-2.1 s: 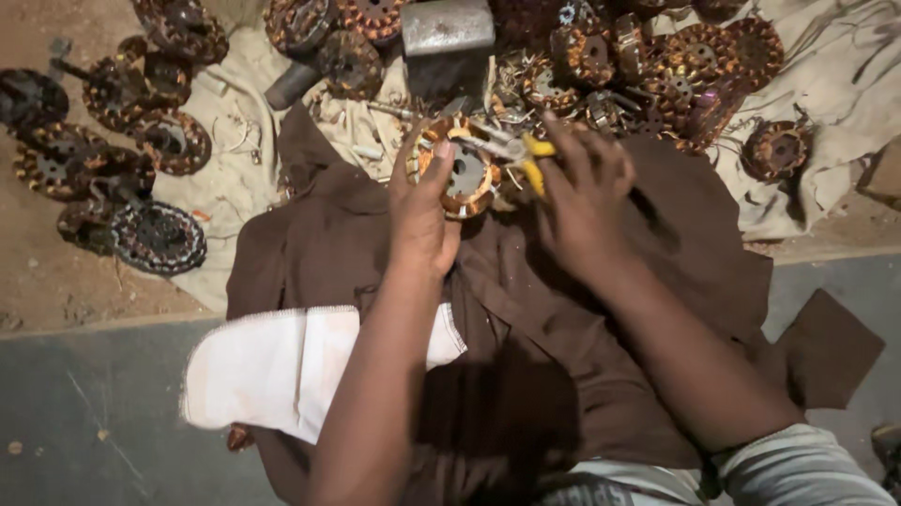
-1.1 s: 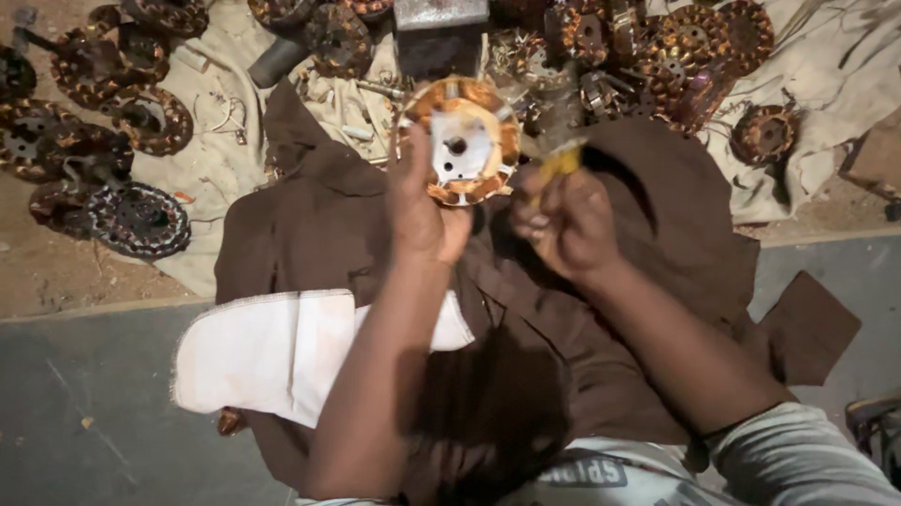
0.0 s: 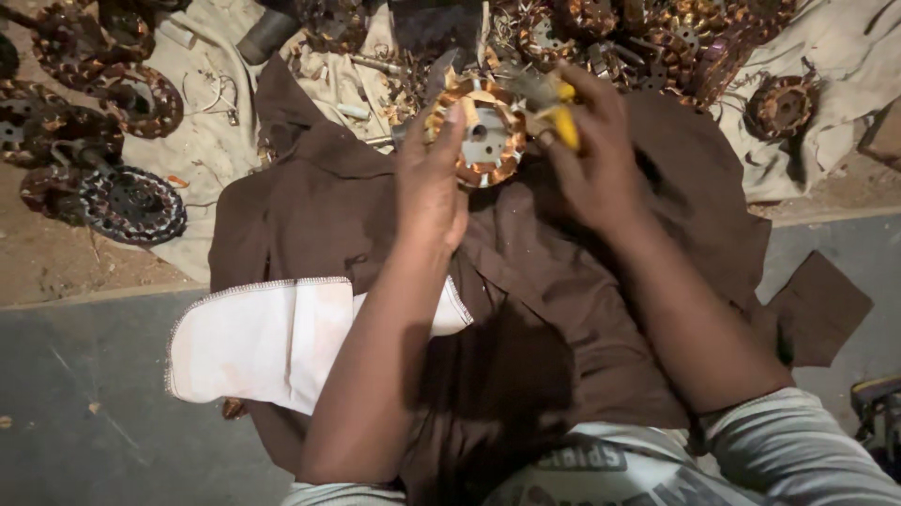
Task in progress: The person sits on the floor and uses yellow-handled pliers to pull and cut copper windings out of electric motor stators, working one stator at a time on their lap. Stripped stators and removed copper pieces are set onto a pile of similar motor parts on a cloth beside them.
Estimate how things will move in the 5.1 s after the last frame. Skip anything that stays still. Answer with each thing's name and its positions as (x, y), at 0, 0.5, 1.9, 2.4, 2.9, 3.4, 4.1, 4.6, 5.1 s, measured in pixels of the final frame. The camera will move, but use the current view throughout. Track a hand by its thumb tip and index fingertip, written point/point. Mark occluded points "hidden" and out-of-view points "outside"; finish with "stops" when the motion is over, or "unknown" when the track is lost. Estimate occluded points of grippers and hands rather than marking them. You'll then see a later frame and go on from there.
copper-wound motor stator: (477, 134) (464, 138) (472, 127) (447, 130) (447, 137) (463, 117) (483, 134) (444, 125) (447, 127)
yellow-handled pliers: (549, 101) (526, 107) (532, 136) (524, 109) (509, 117) (549, 118) (554, 119) (516, 116) (510, 118)
left hand: (455, 110)/(460, 95) (440, 109)/(427, 98) (448, 112)/(437, 81) (428, 118)/(408, 97) (426, 120)/(409, 102) (439, 109)/(426, 86) (491, 147)/(476, 127) (449, 131)/(434, 106) (444, 145)/(433, 106)
right hand: (551, 138)/(548, 105) (550, 146)/(555, 123) (563, 149)/(534, 161) (536, 153)/(541, 115) (532, 163)/(532, 124) (555, 141)/(534, 161) (555, 140)/(541, 151) (524, 161)/(526, 128) (523, 167)/(526, 133)

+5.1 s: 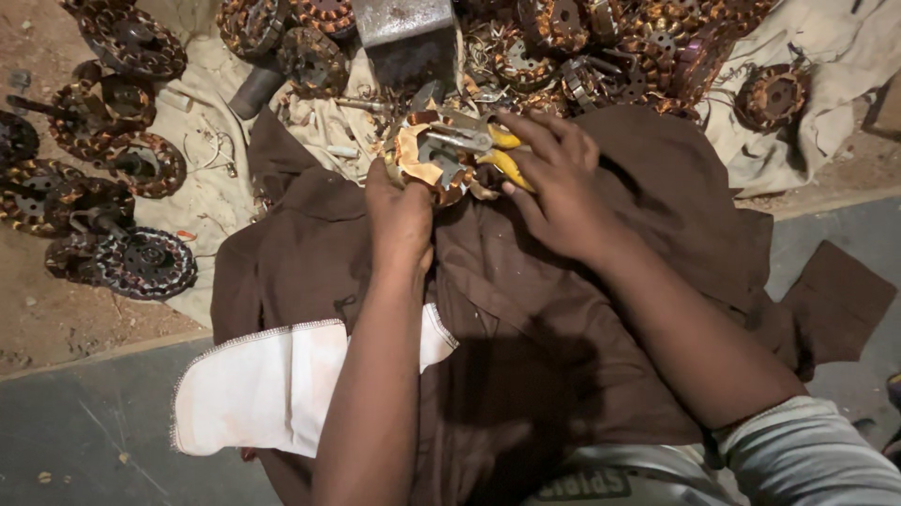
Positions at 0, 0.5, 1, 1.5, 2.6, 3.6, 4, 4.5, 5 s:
copper-wound motor stator: (429, 159) (431, 155) (437, 158) (450, 157) (436, 157) (401, 150) (366, 144) (371, 142) (405, 118)
yellow-handled pliers: (489, 145) (485, 148) (492, 144) (502, 144) (539, 110) (516, 171) (498, 185) (496, 184) (505, 175)
left hand: (429, 177)/(414, 141) (428, 168)/(414, 136) (439, 175)/(425, 144) (447, 159)/(435, 141) (428, 164)/(410, 143) (390, 166)/(358, 144) (346, 150)/(329, 123) (361, 157)/(341, 126) (389, 128)/(375, 104)
right hand: (507, 190)/(506, 157) (507, 191)/(501, 155) (511, 185)/(510, 154) (538, 159)/(513, 176) (546, 159)/(533, 130) (536, 204)/(524, 203) (526, 212)/(515, 213) (509, 214)/(497, 201) (508, 191)/(507, 206)

